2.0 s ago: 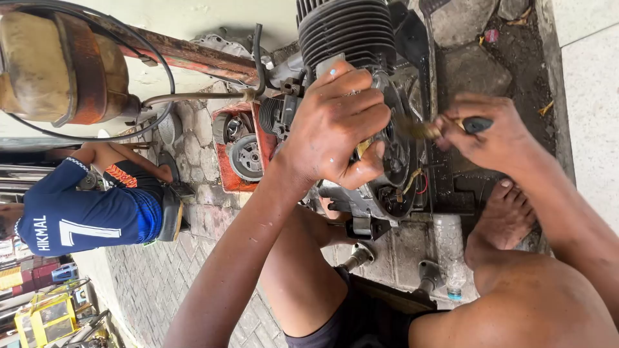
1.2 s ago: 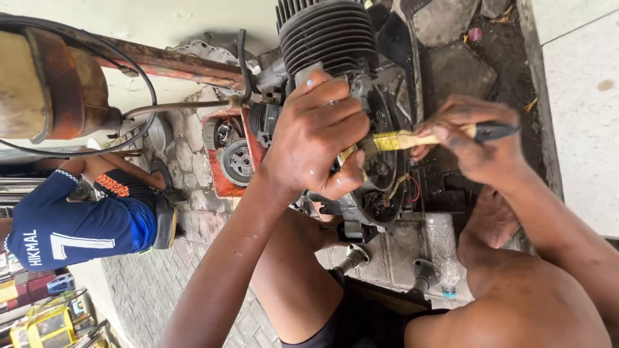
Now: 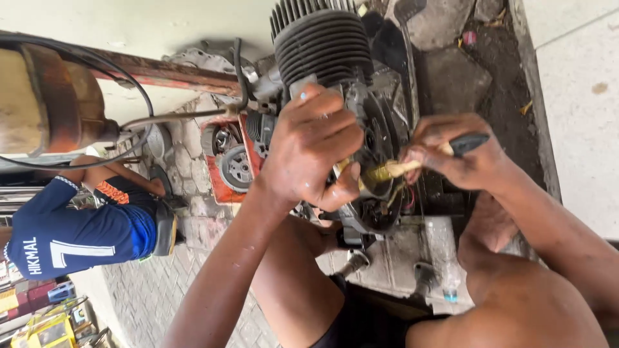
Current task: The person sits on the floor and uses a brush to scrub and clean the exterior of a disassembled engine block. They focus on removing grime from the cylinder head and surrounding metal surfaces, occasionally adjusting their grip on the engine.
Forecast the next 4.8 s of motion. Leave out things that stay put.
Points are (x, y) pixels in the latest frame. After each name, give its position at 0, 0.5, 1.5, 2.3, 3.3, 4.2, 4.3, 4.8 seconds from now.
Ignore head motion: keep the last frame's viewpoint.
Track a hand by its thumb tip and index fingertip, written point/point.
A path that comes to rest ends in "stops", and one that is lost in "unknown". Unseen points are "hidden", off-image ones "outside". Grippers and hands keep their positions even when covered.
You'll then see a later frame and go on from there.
paintbrush with yellow band and black-tipped wooden handle: (422, 159) (433, 150) (395, 147) (412, 127) (437, 129) (435, 144) (440, 164) (434, 173)
right hand: (413, 155)/(412, 163) (434, 148)/(424, 146) (386, 153)/(392, 145) (408, 138)/(406, 133) (434, 110)/(430, 116) (430, 136)/(424, 143) (431, 154)/(429, 163) (427, 166)/(429, 176)

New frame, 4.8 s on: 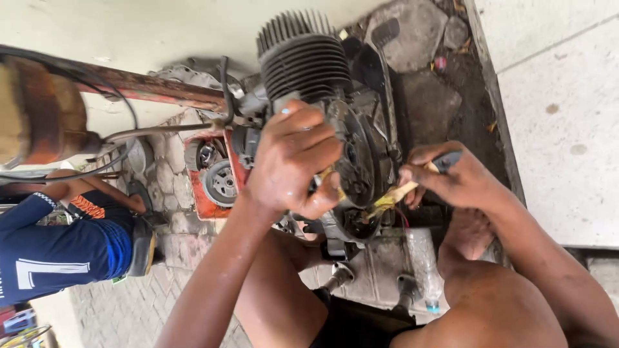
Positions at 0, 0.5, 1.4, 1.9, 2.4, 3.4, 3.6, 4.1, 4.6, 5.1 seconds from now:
paintbrush with yellow band and black-tipped wooden handle: (411, 184) (404, 148) (412, 139) (401, 139) (389, 144) (348, 234) (285, 234) (225, 210) (228, 150) (250, 141)
left hand: (339, 176)/(317, 171) (334, 179)/(317, 175) (332, 178)/(315, 172) (332, 179)/(317, 169) (338, 170)/(338, 137) (262, 161)/(284, 129) (251, 173)/(278, 142) (254, 175)/(268, 143) (263, 179)/(269, 140) (291, 165)/(289, 127)
right hand: (404, 177)/(407, 187) (401, 134)/(400, 140) (403, 124)/(401, 136) (394, 133)/(398, 134) (381, 135)/(385, 150) (343, 218)/(342, 222) (271, 213)/(282, 231) (207, 188)/(231, 213) (218, 140)/(227, 146) (241, 134)/(250, 139)

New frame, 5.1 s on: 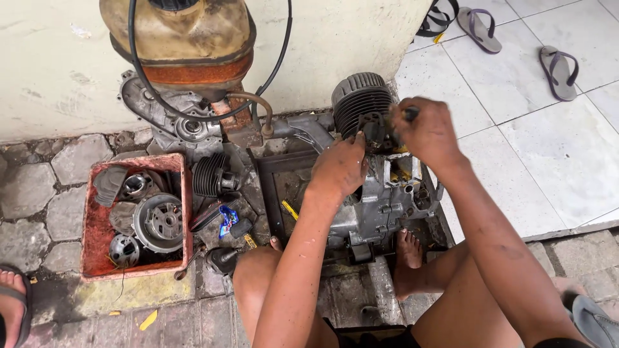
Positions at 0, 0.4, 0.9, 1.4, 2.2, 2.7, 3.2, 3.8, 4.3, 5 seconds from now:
paintbrush with yellow band and black-tipped wooden handle: (397, 119) (402, 120) (409, 114) (402, 129) (391, 119) (390, 118) (392, 123) (396, 129) (343, 157) (338, 162)
left hand: (365, 160)/(362, 135) (365, 163)/(360, 134) (364, 163)/(360, 134) (367, 164)/(361, 134) (354, 161)/(360, 132) (349, 152)/(358, 139) (318, 193)/(326, 192) (316, 209)/(310, 207) (314, 212)/(317, 214) (328, 202)/(326, 190)
right hand: (390, 113)/(394, 118) (395, 120)/(396, 123) (399, 117)/(401, 119) (394, 120)/(398, 123) (380, 110)/(393, 119) (383, 113)/(396, 124) (382, 113)/(402, 128) (396, 127)/(401, 130) (333, 154)/(345, 155) (326, 158)/(340, 159)

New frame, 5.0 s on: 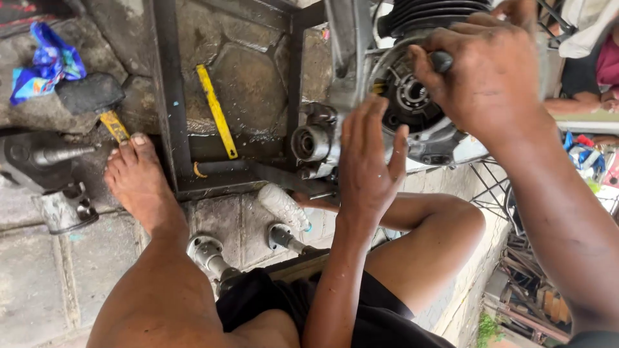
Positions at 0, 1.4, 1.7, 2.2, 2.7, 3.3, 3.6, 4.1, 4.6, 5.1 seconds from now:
paintbrush with yellow band and black-tipped wooden handle: (430, 64) (401, 75) (389, 82) (402, 75) (393, 78) (400, 82) (404, 85) (410, 89) (410, 59) (411, 69)
left hand: (401, 128)/(381, 101) (409, 138)/(408, 128) (410, 137)/(408, 129) (406, 138)/(405, 131) (408, 137)/(408, 132) (385, 150)/(391, 142) (396, 146)/(399, 134) (409, 139)/(409, 132) stops
right hand: (412, 44)/(433, 59) (390, 71)/(418, 91) (378, 88)/(404, 79) (380, 58)/(399, 80) (380, 75)/(406, 80) (387, 95)/(391, 98) (387, 83)/(397, 97) (390, 78)/(410, 90) (400, 64)/(432, 72) (414, 64)/(440, 73)

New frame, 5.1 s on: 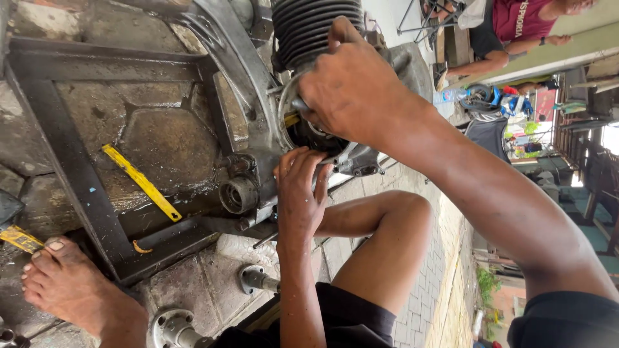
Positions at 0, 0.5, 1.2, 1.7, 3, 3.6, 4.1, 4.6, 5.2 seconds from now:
paintbrush with yellow band and black-tipped wooden handle: (303, 104) (298, 106) (283, 117) (374, 96) (353, 185) (311, 154) (295, 121) (292, 120) (291, 105)
left hand: (328, 163)/(326, 157) (329, 163)/(327, 158) (327, 167)/(321, 160) (329, 168)/(323, 159) (317, 167)/(314, 159) (306, 167)/(308, 160) (306, 158)/(305, 156) (303, 154)/(305, 149) (304, 152)/(307, 154)
right hand: (304, 99)/(329, 102) (289, 112)/(311, 104) (300, 123)/(314, 136) (345, 88)/(361, 108) (348, 181)/(355, 191) (303, 144)/(305, 142) (285, 130)/(299, 120) (291, 126)/(299, 124) (288, 122)/(302, 113)

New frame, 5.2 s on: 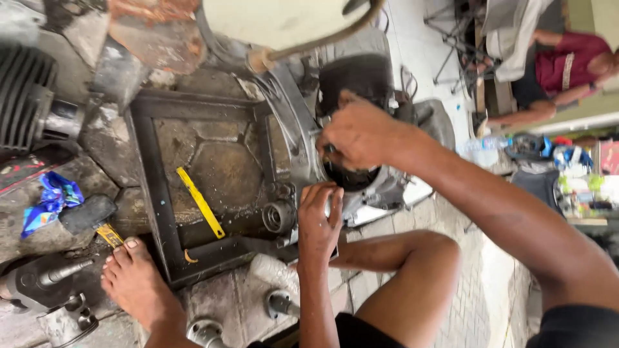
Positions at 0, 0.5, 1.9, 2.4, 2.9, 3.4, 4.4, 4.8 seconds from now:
paintbrush with yellow band and black-tipped wooden handle: (331, 150) (333, 136) (463, 234) (440, 244) (467, 242) (454, 187) (437, 168) (435, 176)
left hand: (339, 189)/(341, 192) (341, 191)/(342, 191) (369, 206)/(359, 194) (354, 195)/(341, 204) (357, 193)/(339, 193) (357, 193)/(333, 193) stops
right hand: (327, 163)/(339, 156) (333, 149)/(336, 141) (461, 238)/(457, 230) (439, 246)/(439, 244) (467, 244)/(467, 236) (452, 186)/(449, 185) (438, 173)/(429, 166) (439, 180)/(429, 175)

